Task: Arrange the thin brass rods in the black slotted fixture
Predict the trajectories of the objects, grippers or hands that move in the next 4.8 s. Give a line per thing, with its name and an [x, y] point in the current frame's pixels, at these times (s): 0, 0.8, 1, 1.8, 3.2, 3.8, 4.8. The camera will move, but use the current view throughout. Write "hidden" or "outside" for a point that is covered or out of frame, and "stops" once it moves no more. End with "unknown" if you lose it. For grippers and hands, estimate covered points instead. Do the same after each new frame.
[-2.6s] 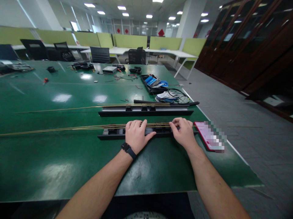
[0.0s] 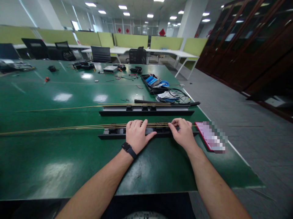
thin brass rod: [170, 126] [171, 126] [172, 126] [172, 126] [174, 126] stops

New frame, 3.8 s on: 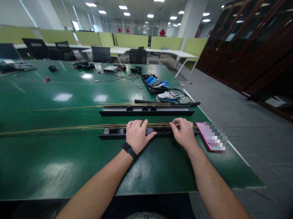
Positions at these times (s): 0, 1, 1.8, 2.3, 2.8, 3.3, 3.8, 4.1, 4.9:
thin brass rod: [175, 126] [177, 126] [178, 126] [179, 126] [179, 126] stops

